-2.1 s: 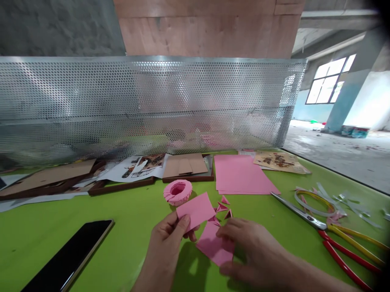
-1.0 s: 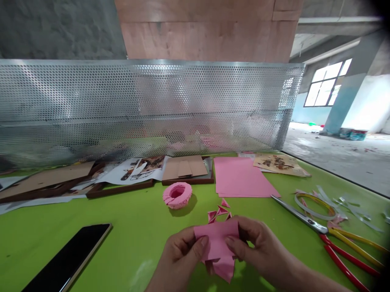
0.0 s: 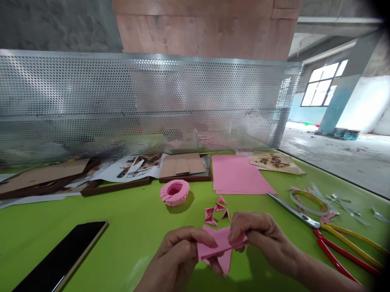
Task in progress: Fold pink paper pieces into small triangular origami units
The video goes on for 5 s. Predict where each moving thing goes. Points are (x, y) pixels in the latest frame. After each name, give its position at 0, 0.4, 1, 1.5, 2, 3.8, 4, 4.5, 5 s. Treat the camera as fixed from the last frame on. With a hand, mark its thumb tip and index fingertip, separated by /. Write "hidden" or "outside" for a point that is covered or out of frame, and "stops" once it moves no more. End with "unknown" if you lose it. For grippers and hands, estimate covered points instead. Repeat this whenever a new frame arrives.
small pink paper rectangle: (222, 243) (222, 242) (213, 227) (216, 254) (214, 248) (224, 273) (213, 262) (218, 244) (223, 244)
left hand: (204, 244)/(218, 242) (214, 245)/(218, 235) (213, 231)/(212, 221) (229, 251)/(226, 260) (218, 240)/(220, 250) (212, 285)/(208, 283) (213, 257)/(207, 258) (219, 237)/(222, 255) (227, 241)/(225, 261)
right hand: (239, 236)/(232, 247) (239, 234)/(232, 249) (217, 228)/(218, 234) (216, 248)/(220, 255) (213, 248)/(219, 258) (229, 271)/(231, 280) (225, 233)/(231, 243) (214, 243)/(211, 245) (219, 230)/(220, 242)

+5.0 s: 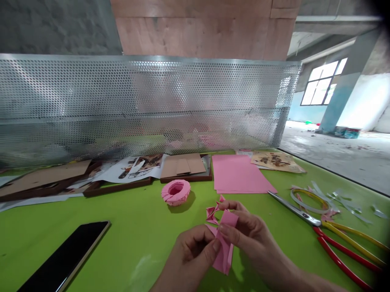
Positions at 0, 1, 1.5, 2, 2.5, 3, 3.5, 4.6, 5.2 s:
small pink paper rectangle: (224, 241) (225, 247) (220, 236) (218, 248) (217, 243) (218, 248) (220, 252) (216, 234) (214, 235)
left hand: (228, 238)/(227, 258) (229, 249)/(225, 264) (221, 238)/(218, 255) (220, 238)/(217, 248) (225, 242)/(222, 258) (220, 238)/(220, 250) (220, 240)/(221, 250) (217, 238)/(222, 243) (216, 237)/(220, 246)
right hand: (220, 228)/(222, 239) (220, 224)/(226, 237) (218, 229)/(218, 241) (214, 244)/(215, 250) (215, 245)/(217, 243) (221, 242)/(216, 246) (223, 240)/(216, 256) (223, 238)/(223, 244) (222, 244)/(223, 244)

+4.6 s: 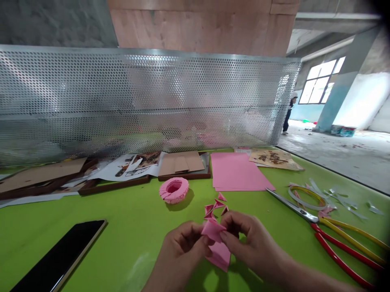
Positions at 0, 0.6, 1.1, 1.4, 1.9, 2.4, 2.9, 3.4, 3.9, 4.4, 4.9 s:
small pink paper rectangle: (214, 232) (213, 233) (217, 237) (216, 234) (215, 230) (214, 237) (215, 231) (212, 234) (210, 229) (210, 230) (199, 227)
left hand: (216, 236)/(220, 241) (215, 235)/(219, 244) (217, 234)/(217, 257) (214, 228)/(211, 255) (216, 230)/(209, 256) (211, 225)/(207, 250) (216, 230)/(210, 257) (208, 226)/(206, 243) (203, 224)/(205, 236) (217, 236)/(212, 224) (203, 224)/(205, 239)
right hand: (221, 236)/(221, 242) (221, 242)/(221, 242) (218, 233)/(227, 244) (218, 232)/(226, 242) (218, 226)/(228, 240) (217, 233)/(228, 244) (218, 226)/(228, 241) (218, 227)/(223, 242) (213, 247)/(214, 244) (218, 234)/(217, 251) (218, 239)/(214, 245)

